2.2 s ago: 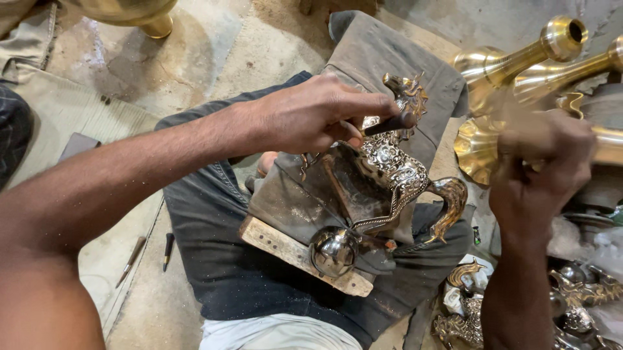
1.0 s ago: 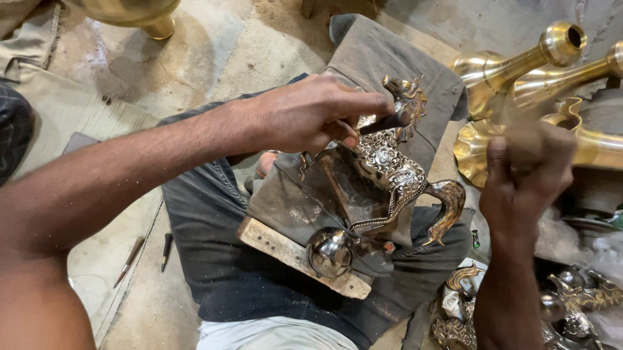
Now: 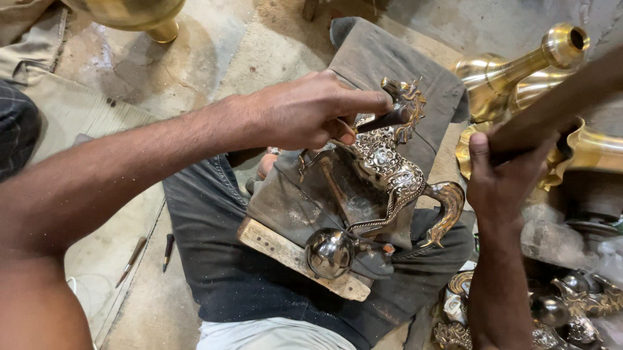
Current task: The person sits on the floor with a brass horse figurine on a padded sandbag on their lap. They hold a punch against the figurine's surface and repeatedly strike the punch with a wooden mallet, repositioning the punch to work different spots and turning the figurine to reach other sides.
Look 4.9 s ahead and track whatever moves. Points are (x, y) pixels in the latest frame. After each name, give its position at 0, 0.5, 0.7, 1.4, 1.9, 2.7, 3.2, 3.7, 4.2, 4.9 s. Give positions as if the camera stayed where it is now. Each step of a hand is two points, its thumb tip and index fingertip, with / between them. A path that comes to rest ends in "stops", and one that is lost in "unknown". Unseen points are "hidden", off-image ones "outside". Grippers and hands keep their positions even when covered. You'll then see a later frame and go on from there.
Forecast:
dark metal punch: (381, 122) (379, 121) (376, 120) (371, 114) (365, 104) (338, 91) (324, 86) (318, 87) (312, 88) (308, 90)
flat wooden mallet stick: (559, 107) (508, 118) (552, 104) (553, 90) (545, 79) (483, 58) (468, 36) (454, 25) (427, 23) (450, 23)
left hand: (350, 135)/(388, 114) (348, 134)/(391, 111) (347, 133)/(388, 108) (341, 121)/(383, 100) (343, 118)/(373, 91) (335, 117)/(345, 74) (327, 112)/(333, 70) (321, 114)/(324, 74) (318, 114)/(318, 73) (314, 115)/(314, 81)
right hand: (479, 134)/(513, 123) (482, 133)/(521, 115) (478, 128)/(508, 116) (476, 128)/(513, 111) (472, 125)/(511, 99) (471, 98)/(478, 76) (478, 74)/(464, 40) (476, 72)/(463, 39) (477, 70)/(463, 33) (467, 65)/(455, 42)

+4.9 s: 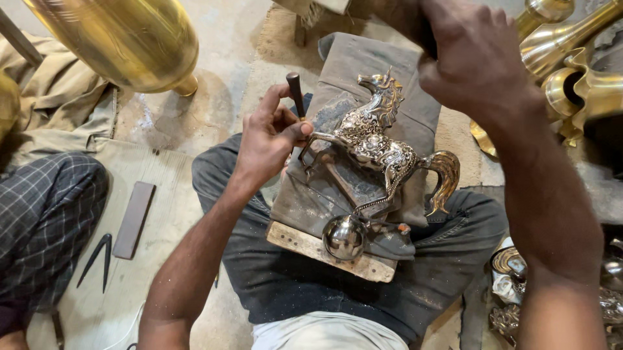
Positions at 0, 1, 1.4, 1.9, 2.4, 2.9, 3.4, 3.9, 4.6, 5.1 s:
dark metal punch: (299, 104) (297, 108) (298, 108) (298, 109) (296, 110) (296, 111) (296, 116) (342, 133) (412, 158) (415, 160)
flat wooden mallet stick: (401, 17) (389, 19) (359, 37) (359, 30) (369, 19) (379, 23) (370, 33) (461, 122) (547, 135) (598, 144)
left hand: (309, 124)/(302, 96) (308, 128)/(299, 98) (308, 129)/(300, 98) (308, 129)/(299, 98) (307, 130)/(300, 97) (306, 132)/(299, 99) (304, 138)/(300, 101) (365, 146)/(375, 108) (390, 166)/(416, 141) (395, 167)/(419, 143)
right hand: (428, 48)/(410, 31) (429, 53)/(410, 36) (426, 56)/(405, 30) (425, 59)/(400, 28) (423, 61)/(410, 36) (424, 61)/(408, 35) (422, 64)/(406, 46) (483, 152)/(494, 138) (527, 153)/(541, 136) (571, 160)/(572, 144)

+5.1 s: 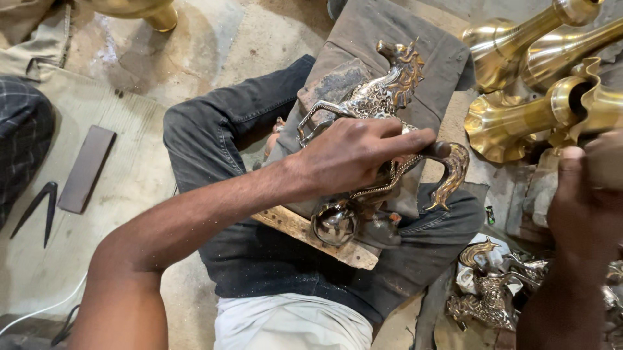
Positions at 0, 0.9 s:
flat wooden mallet stick: (604, 160) (537, 163)
right hand: (572, 172)/(579, 157) (533, 172)/(560, 161)

